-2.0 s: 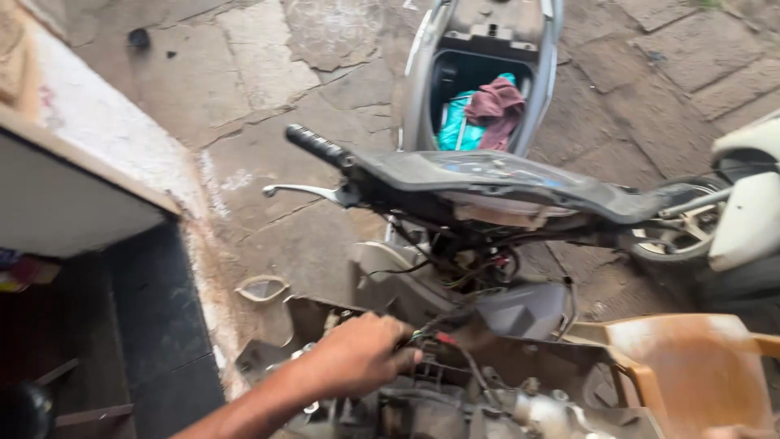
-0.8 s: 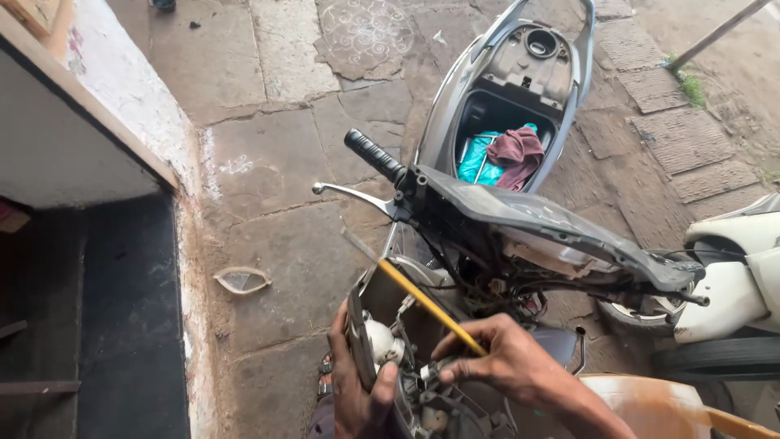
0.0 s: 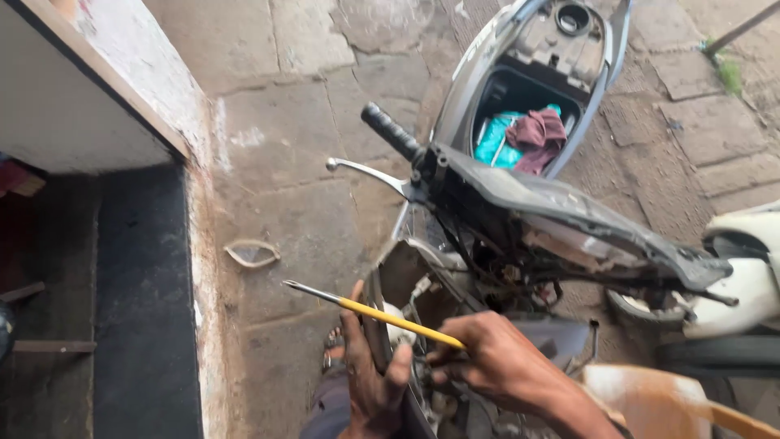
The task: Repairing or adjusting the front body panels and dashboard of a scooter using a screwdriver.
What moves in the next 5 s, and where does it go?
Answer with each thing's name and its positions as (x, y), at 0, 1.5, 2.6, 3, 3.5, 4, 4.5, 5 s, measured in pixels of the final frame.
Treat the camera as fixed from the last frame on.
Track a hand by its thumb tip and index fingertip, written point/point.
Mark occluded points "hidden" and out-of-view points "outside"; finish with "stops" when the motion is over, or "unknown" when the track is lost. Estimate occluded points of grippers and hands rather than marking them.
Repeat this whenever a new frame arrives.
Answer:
yellow screwdriver with green handle: (400, 322) (451, 254) (478, 244) (475, 244) (470, 250) (478, 247) (483, 249) (470, 253)
grey scooter headlight cover: (439, 366) (471, 365) (476, 364) (475, 363) (477, 362) (480, 365) (482, 367) (483, 356)
left hand: (408, 351)/(360, 286) (453, 240)/(463, 243) (454, 262)/(459, 257) (451, 257)/(459, 257) (447, 266)/(462, 256) (450, 265)/(464, 256) (454, 269)/(468, 263) (468, 261)/(466, 260)
right hand: (444, 375)/(439, 359) (433, 297)/(451, 283) (436, 280)/(447, 289) (445, 282)/(451, 287) (446, 278)/(452, 287) (452, 281)/(458, 283) (457, 282)/(465, 284) (454, 294)/(460, 288)

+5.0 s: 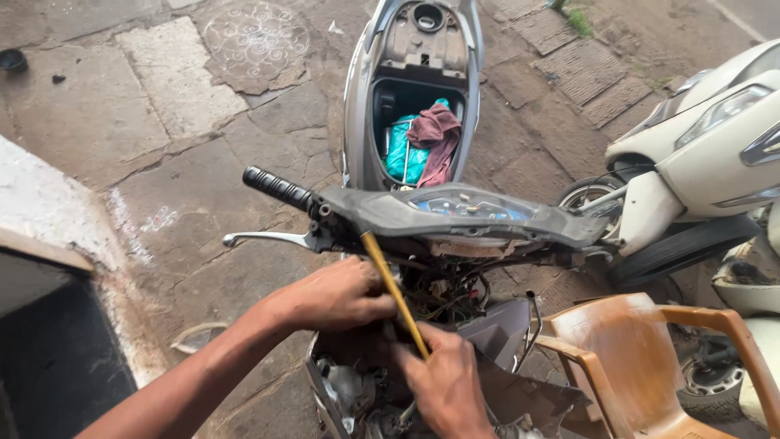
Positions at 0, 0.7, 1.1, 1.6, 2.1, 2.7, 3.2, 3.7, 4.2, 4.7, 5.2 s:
yellow screwdriver with green handle: (395, 293) (486, 345) (472, 326) (477, 334) (490, 353) (490, 327) (499, 335) (497, 339) (497, 335) stops
grey scooter headlight cover: (439, 396) (418, 383) (398, 356) (398, 367) (402, 392) (426, 404) (434, 396) (449, 403) stops
left hand: (391, 307)/(393, 301) (457, 300)/(440, 298) (461, 294)/(448, 288) (445, 294)/(439, 287) (437, 334)/(431, 324) (462, 334)/(432, 325) (470, 384)/(458, 368) (482, 378)/(470, 365) (482, 379)/(477, 369) stops
right hand: (390, 344)/(397, 330) (487, 373)/(486, 368) (475, 368)/(470, 361) (483, 387)/(478, 379) (490, 396)/(488, 383) (483, 383)/(492, 353) (484, 398)/(480, 377) (486, 391)/(486, 375) (484, 396)/(483, 377) (484, 392)/(483, 376) (484, 386)/(485, 373)

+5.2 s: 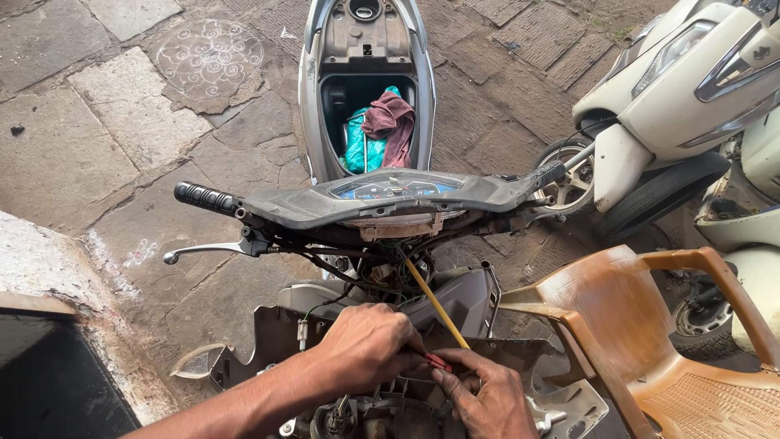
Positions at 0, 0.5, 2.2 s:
grey scooter headlight cover: (402, 396) (405, 400) (422, 363)
left hand: (419, 368)/(416, 357) (413, 372)/(416, 368) (223, 339)/(258, 296)
right hand: (432, 370)/(436, 357) (439, 385)/(430, 363) unknown

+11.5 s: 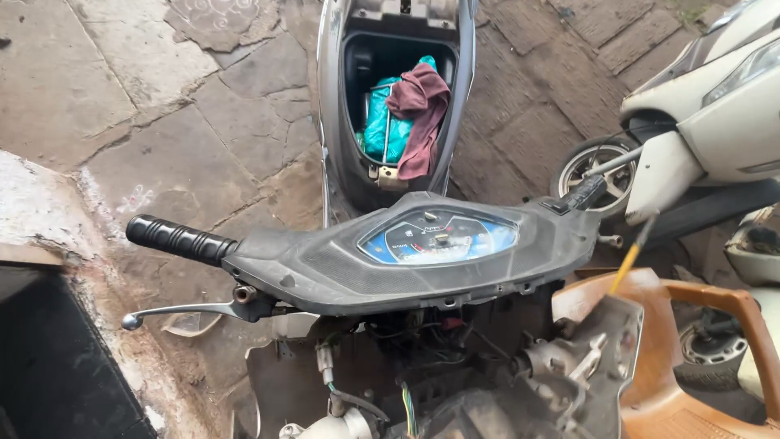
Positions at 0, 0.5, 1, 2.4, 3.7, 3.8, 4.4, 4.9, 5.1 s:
yellow screwdriver with green handle: hidden hidden (624, 251) (637, 234) (638, 216) (646, 220) (652, 275) (688, 266) (694, 271)
grey scooter headlight cover: hidden hidden (460, 379) (460, 380) (448, 358) (459, 363) (461, 339) (459, 364) (447, 359)

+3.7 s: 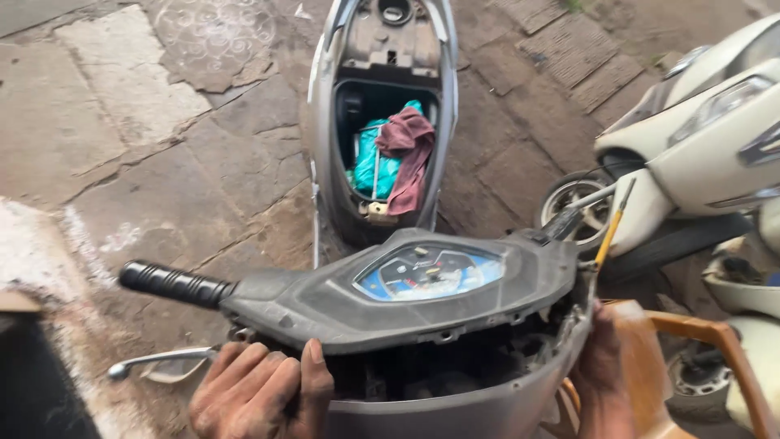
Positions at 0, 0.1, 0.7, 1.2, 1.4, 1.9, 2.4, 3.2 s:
yellow screwdriver with green handle: (606, 244) (613, 249) (624, 300) (654, 292) (661, 296) (635, 272) (610, 268) (604, 254)
grey scooter headlight cover: (433, 396) (443, 401) (445, 374) (443, 402) (432, 397) (448, 382) (438, 377) (430, 347)
left hand: (312, 345)/(298, 398) (296, 348)/(289, 378) (228, 352)/(231, 320) (223, 352)/(218, 298) (219, 337)/(223, 288) (232, 328)/(243, 297) (399, 345)/(357, 297) (400, 385)/(343, 324)
right hand: (603, 304)/(570, 290) (609, 293)/(571, 282) (609, 297)/(579, 294) (622, 311)/(596, 305) (623, 319)/(596, 324) (617, 268)/(586, 274) (596, 260)/(583, 285) (568, 274)/(573, 259)

